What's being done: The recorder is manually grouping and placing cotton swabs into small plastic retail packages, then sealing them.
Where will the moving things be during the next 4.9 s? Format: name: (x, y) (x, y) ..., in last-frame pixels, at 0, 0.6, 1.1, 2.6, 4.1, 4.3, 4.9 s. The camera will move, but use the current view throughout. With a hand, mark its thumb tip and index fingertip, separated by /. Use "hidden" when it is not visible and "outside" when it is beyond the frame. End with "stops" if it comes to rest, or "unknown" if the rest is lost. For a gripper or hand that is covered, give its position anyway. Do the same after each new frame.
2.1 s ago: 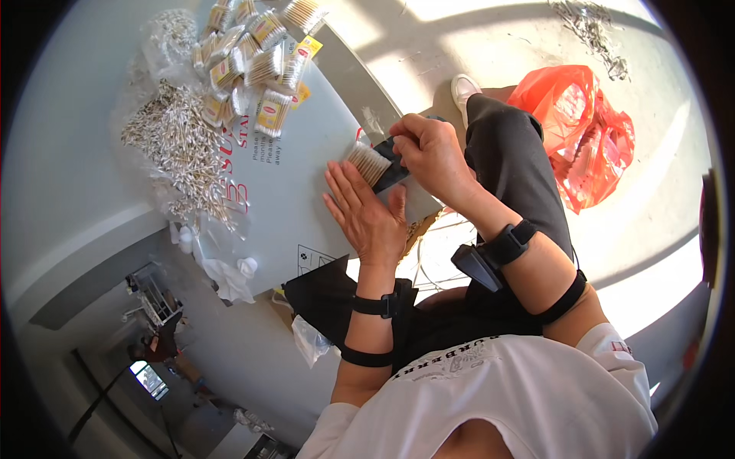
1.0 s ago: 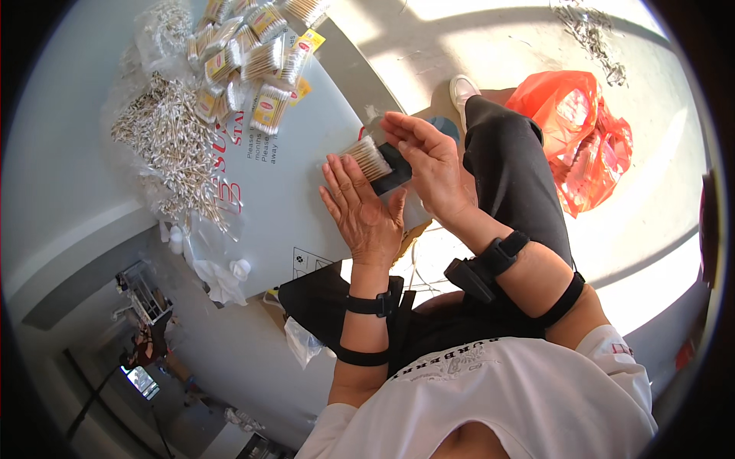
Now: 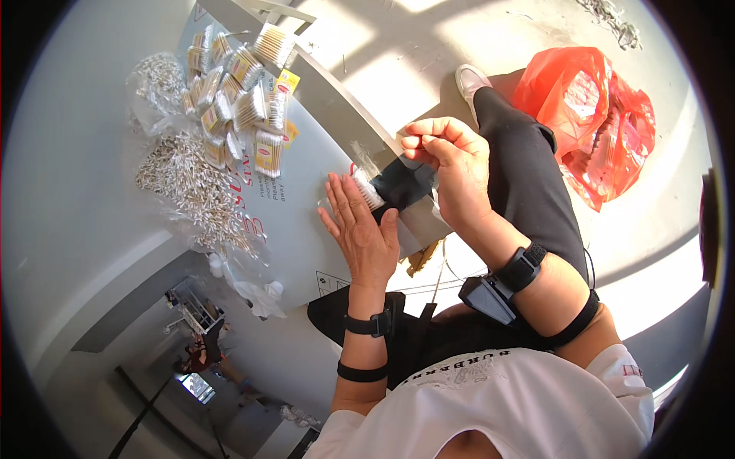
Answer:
clear packet of cotton swabs: (273, 45) (271, 46) (273, 71) (354, 179) (327, 169) (327, 167) (328, 160)
left hand: (395, 204)/(337, 176) (276, 54)/(265, 20) (276, 65)/(263, 54) (357, 186)/(352, 166) (319, 176)/(322, 163) (324, 169)/(329, 156) (347, 187)/(302, 155)
right hand: (425, 135)/(413, 128) (428, 133)/(416, 125) (406, 133)/(398, 131) (370, 189)/(371, 171) (381, 152)/(383, 146) (396, 138)/(393, 139) (381, 237)/(383, 241)

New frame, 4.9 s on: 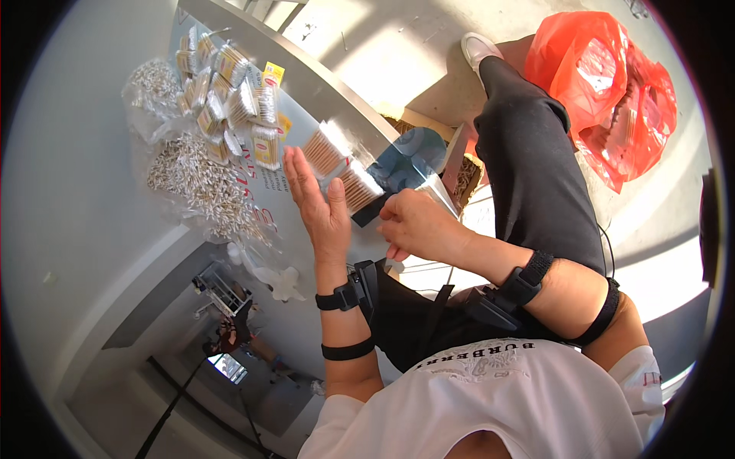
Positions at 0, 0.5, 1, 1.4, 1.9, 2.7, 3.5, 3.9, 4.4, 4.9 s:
clear packet of cotton swabs: (357, 187) (361, 188) (360, 204) (351, 236) (355, 256) (357, 259) (357, 257) (358, 250) (349, 262) (351, 262)
clear packet of cotton swabs: (325, 150) (333, 157) (325, 195) (325, 248) (334, 252) (338, 254) (339, 227) (337, 209) stops
left hand: (346, 177)/(299, 147) (353, 182)/(309, 151) (342, 202)/(325, 180) (347, 240)/(326, 226) (355, 249)/(338, 237) (359, 250)/(343, 240) (355, 231)/(339, 213) (359, 246)/(335, 224) (364, 244)/(348, 234) (364, 242)/(354, 237)
right hand: (386, 225)/(388, 228) (367, 218)/(361, 215) (359, 220)/(358, 210) (368, 229)/(350, 216) (371, 243)/(356, 229) (374, 244)/(355, 231) (374, 243)/(358, 229) (376, 238)/(361, 221) (376, 242)/(360, 227) (377, 241)/(369, 231)

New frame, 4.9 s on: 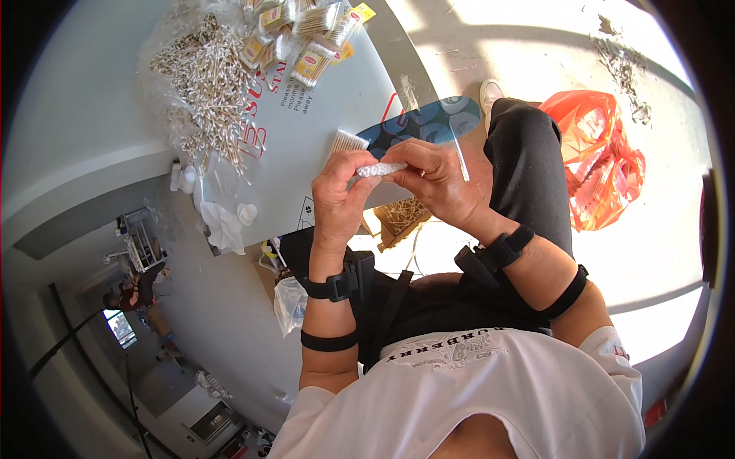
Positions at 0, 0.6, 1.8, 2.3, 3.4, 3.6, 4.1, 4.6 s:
clear packet of cotton swabs: (347, 147) (347, 147) (347, 147) (347, 147) (351, 145) (324, 168) (299, 207) (299, 264)
left hand: (376, 176)/(373, 163) (387, 171)/(374, 150) (424, 116)/(391, 81) (437, 120)/(402, 83) (358, 157)/(339, 152) (341, 171)/(325, 170) (285, 214)/(281, 218) (278, 262)/(278, 261)
right hand: (391, 178)/(389, 163) (396, 171)/(404, 168) (450, 117)/(440, 107) (459, 113)/(452, 104) (372, 138)/(377, 118) (336, 162)/(338, 148) (338, 186)/(336, 192) (325, 239)/(318, 233)

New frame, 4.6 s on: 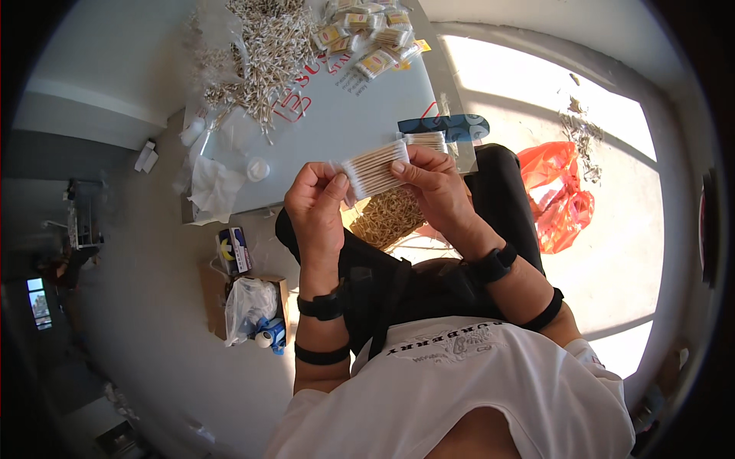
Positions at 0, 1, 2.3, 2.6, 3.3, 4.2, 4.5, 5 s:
clear packet of cotton swabs: (376, 170) (418, 223) (418, 193) (423, 202) (421, 221) (419, 211) (419, 179) (440, 42)
left hand: (343, 172)/(339, 174) (365, 226)/(354, 224) (368, 204)/(364, 196) (375, 198)/(370, 202) (375, 210)/(371, 214) (414, 202)/(398, 196) (389, 160)/(388, 162) (375, 147)/(376, 150)
right hand: (394, 162)/(387, 158) (434, 234)/(436, 203) (425, 211)/(430, 143) (424, 214)/(421, 160) (427, 213)/(419, 200) (426, 212)/(415, 195) (428, 181)/(423, 171) (448, 45)/(451, 46)

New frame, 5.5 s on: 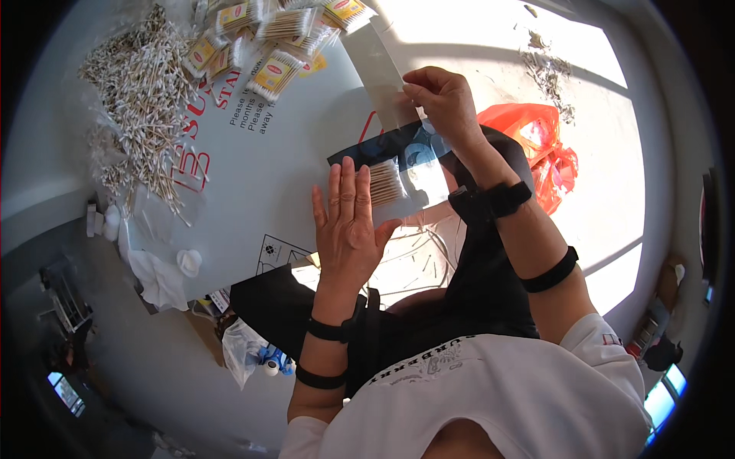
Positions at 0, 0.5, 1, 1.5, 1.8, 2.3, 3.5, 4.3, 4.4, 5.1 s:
clear packet of cotton swabs: (381, 184) (383, 183) (390, 182) (372, 184) (361, 185) (386, 211) (417, 374) (406, 343) (403, 347) (402, 362)
left hand: (388, 211)/(357, 165) (393, 195)/(358, 153) (385, 141)/(355, 105) (341, 160)/(313, 140) (330, 183)/(315, 188) (343, 205)/(350, 203) (414, 356)/(389, 361) (352, 335)/(341, 341) (341, 342)/(337, 344) (318, 360)/(331, 350)
right hand: (403, 86)/(401, 79) (409, 162)/(408, 151) (421, 171)/(416, 168) (409, 177)/(407, 174) (389, 184)/(396, 169) (391, 202)/(388, 191) (418, 369)/(401, 356) (414, 338)/(395, 319) (415, 338)/(398, 321) (426, 323)/(421, 321)

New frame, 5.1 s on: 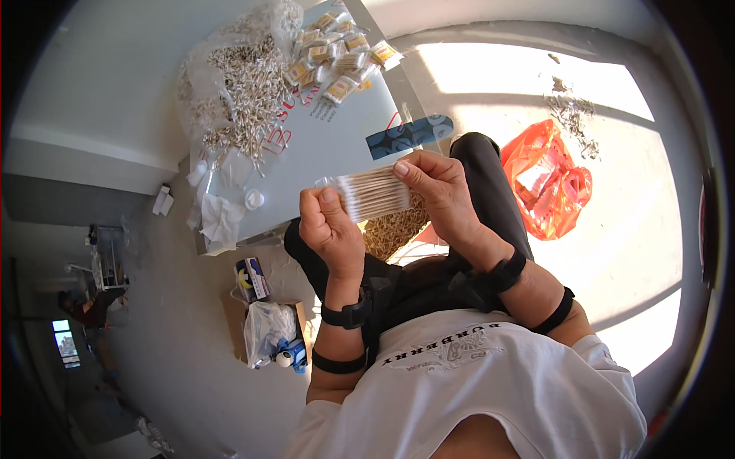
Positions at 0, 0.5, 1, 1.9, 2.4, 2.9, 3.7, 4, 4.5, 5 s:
clear packet of cotton swabs: (374, 193) (363, 187) (350, 187) (360, 180) (392, 158) (394, 163) (396, 169) (396, 168) stops
left hand: (323, 188)/(335, 205) (309, 191)/(328, 204) (299, 198)/(319, 194) (320, 187)/(337, 185) (359, 154)/(365, 170) (386, 163)/(382, 168) (389, 167)/(385, 178) (390, 162)/(385, 171) (387, 166)/(384, 173) (386, 168)/(386, 173)
right hand: (394, 174)/(394, 182) (389, 186)/(389, 189) (371, 210)/(375, 191) (344, 203)/(356, 160) (401, 135)/(405, 152) (385, 124)/(381, 118) (374, 148)/(376, 128) (367, 151)/(371, 127) (375, 143)/(375, 127) (385, 135)/(384, 120)

